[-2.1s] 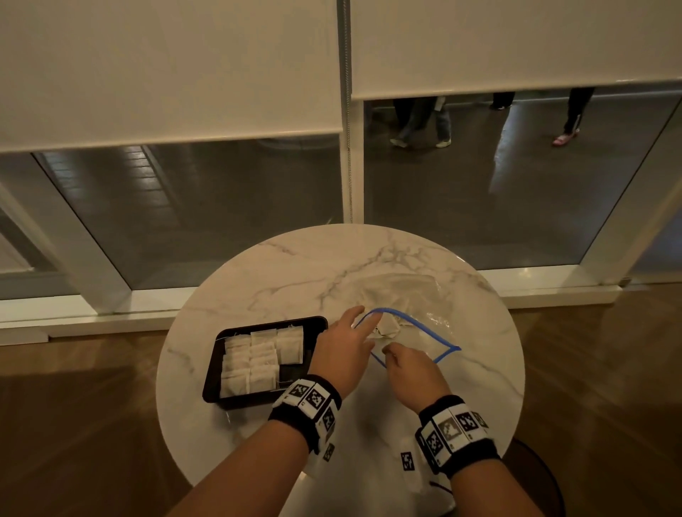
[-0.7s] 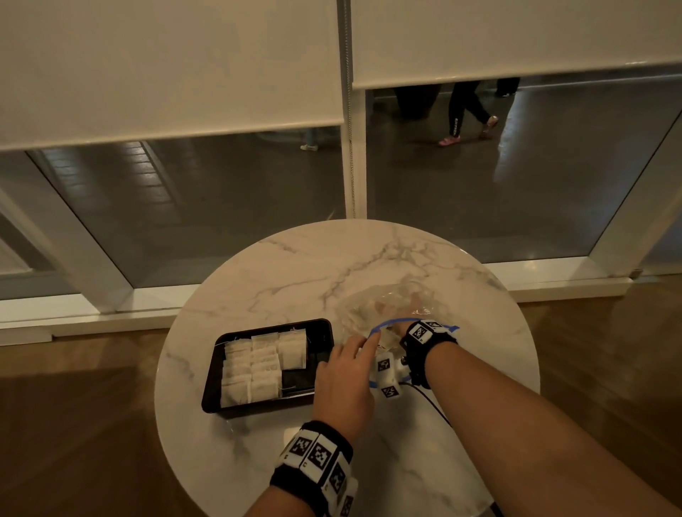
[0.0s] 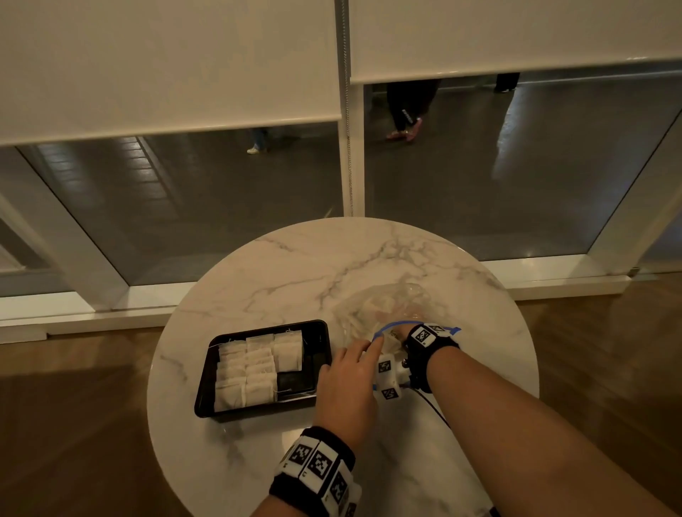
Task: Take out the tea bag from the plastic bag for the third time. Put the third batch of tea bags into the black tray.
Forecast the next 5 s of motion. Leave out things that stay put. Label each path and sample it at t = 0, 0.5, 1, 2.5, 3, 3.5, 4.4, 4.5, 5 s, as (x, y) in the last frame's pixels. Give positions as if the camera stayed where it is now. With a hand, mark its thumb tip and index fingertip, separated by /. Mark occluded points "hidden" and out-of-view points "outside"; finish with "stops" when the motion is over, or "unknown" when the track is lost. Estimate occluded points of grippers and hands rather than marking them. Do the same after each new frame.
clear plastic bag with blue zipper: (386, 317) (382, 313) (378, 297) (380, 311) stops
bunch of white tea bags: hidden (375, 335) (390, 351) (337, 395) (339, 433) (336, 449) stops
white tea bag: hidden hidden hidden hidden (371, 375) (340, 374) (275, 357) (272, 358) (272, 365)
left hand: (360, 383)/(378, 328) (357, 379)/(371, 322) (357, 359)/(374, 314) (330, 388)/(329, 374) (340, 427)/(346, 406) (314, 368)/(319, 375) (279, 384)/(282, 392) stops

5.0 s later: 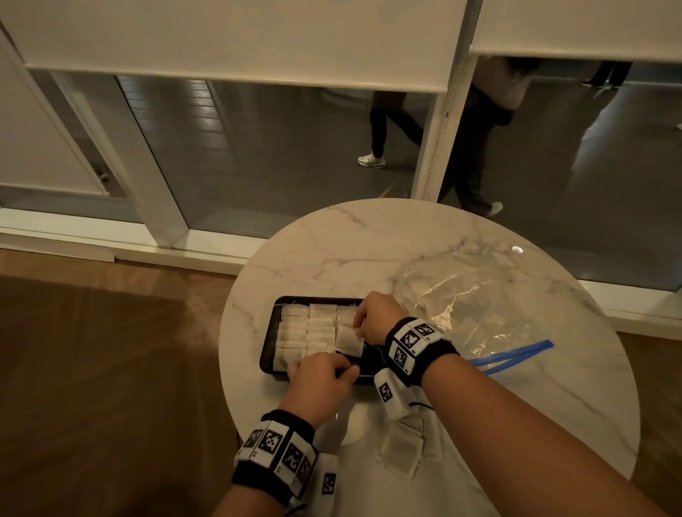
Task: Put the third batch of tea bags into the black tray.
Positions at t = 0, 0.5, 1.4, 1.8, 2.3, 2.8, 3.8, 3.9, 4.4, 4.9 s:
white tea bag: hidden hidden hidden hidden hidden (438, 394) (402, 365) (398, 359) (355, 349) (349, 349)
left hand: (355, 359)/(357, 372) (356, 363)/(356, 376) (398, 377)/(401, 372) (405, 435)/(396, 408) (398, 430)/(392, 409) (416, 367)/(420, 374) (388, 359)/(388, 353) (378, 353)/(376, 344) (332, 359)/(326, 370) (331, 364)/(332, 361)
right hand: (363, 330)/(357, 329) (359, 332)/(354, 328) (425, 349)/(418, 339) (430, 423)/(432, 406) (430, 416)/(432, 420) (445, 376)/(450, 379) (411, 354)/(408, 355) (407, 349)/(404, 350) (364, 333)/(360, 337) (361, 334)/(359, 334)

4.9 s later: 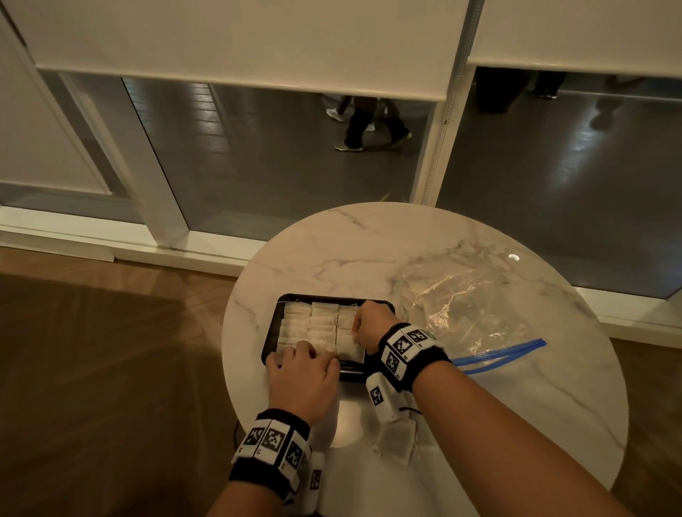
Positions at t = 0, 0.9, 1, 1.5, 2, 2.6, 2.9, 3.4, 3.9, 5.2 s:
white tea bag: hidden hidden hidden hidden hidden (426, 431) (426, 429) (439, 415) (419, 369) (365, 343)
left hand: (332, 358)/(332, 356) (332, 356)/(332, 355) (331, 355)/(332, 355) (334, 356)/(334, 360) (366, 346)/(366, 346) (390, 440)/(389, 402) (395, 438)/(389, 404) (415, 381)/(410, 371) (409, 354)/(412, 353) (344, 347)/(346, 343)
right hand: (360, 331)/(358, 331) (360, 328)/(356, 329) (359, 330)/(355, 331) (368, 324)/(358, 317) (410, 329)/(406, 327) (425, 419)/(433, 397) (425, 427)/(432, 411) (446, 400)/(444, 394) (429, 367)/(431, 370) (383, 331)/(370, 321)

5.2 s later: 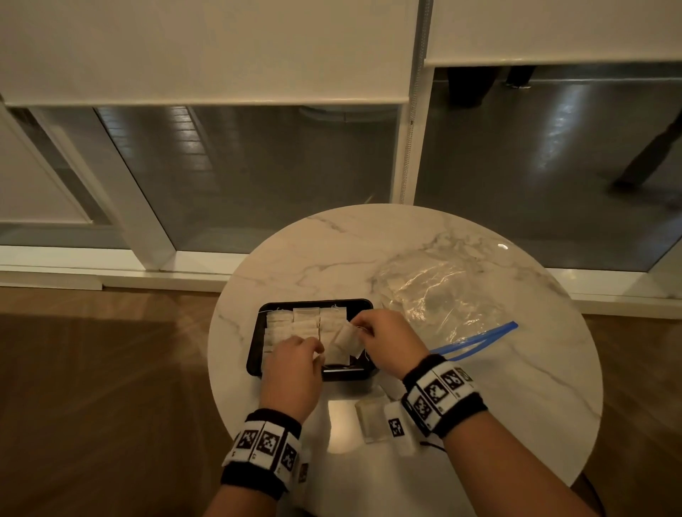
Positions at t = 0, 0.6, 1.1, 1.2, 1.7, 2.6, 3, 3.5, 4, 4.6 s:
left hand: (324, 350)/(326, 345) (317, 362)/(321, 371) (325, 361)/(325, 364) (325, 362)/(324, 364) (324, 363)/(322, 364) (348, 362)/(349, 369) (356, 365)/(354, 369) (345, 366)/(338, 370) (349, 377)/(336, 368) (346, 379)/(336, 378)
right hand: (360, 330)/(348, 322) (346, 341)/(334, 337) (346, 341)/(336, 335) (348, 341)/(337, 334) (352, 340)/(339, 332) (390, 365)/(390, 369) (377, 409)/(376, 382) (372, 416)/(375, 380) (382, 413)/(381, 373) (374, 421)/(375, 394)

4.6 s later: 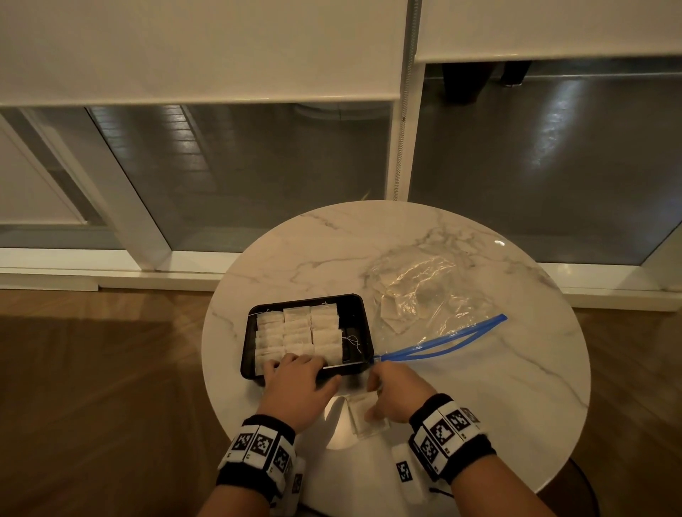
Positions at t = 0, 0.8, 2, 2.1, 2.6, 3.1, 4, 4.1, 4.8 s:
white tea bag: (367, 413) (363, 336) (318, 360) (319, 360) (322, 355) hidden hidden hidden hidden
white tea bag: hidden (368, 410) (368, 410) (368, 410) (368, 410) (368, 410) (374, 391) (373, 374) (346, 317)
left hand: (338, 373)/(329, 372) (358, 376)/(345, 375) (320, 372)/(301, 344) (322, 372)/(302, 344) (340, 378)/(332, 375) (345, 369)/(350, 368) (357, 359)/(360, 353) (365, 355)/(369, 345) (340, 308)/(342, 307)
right hand: (366, 414)/(367, 387) (370, 331)/(369, 335) (334, 347)/(328, 348) (330, 351)/(328, 350) (349, 323)/(342, 320) (384, 396)/(387, 380) (380, 384)/(386, 381) (379, 364)/(382, 361) (367, 341)/(370, 333)

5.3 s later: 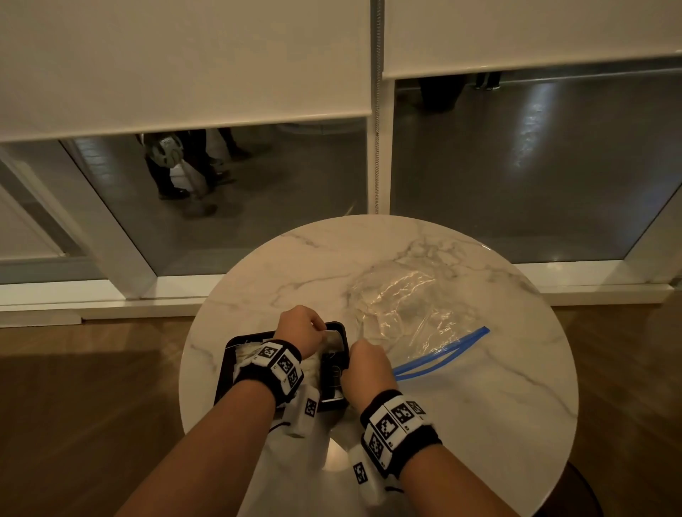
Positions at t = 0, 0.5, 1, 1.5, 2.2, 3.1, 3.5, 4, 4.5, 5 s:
left hand: (322, 331)/(325, 332) (332, 334)/(324, 331) (305, 350)/(321, 351) (328, 384)/(340, 362) (328, 371)/(331, 359) (326, 333)/(324, 336) (328, 336)/(324, 342) (330, 331)/(317, 327) (325, 330)/(317, 331) (330, 332)/(308, 323)

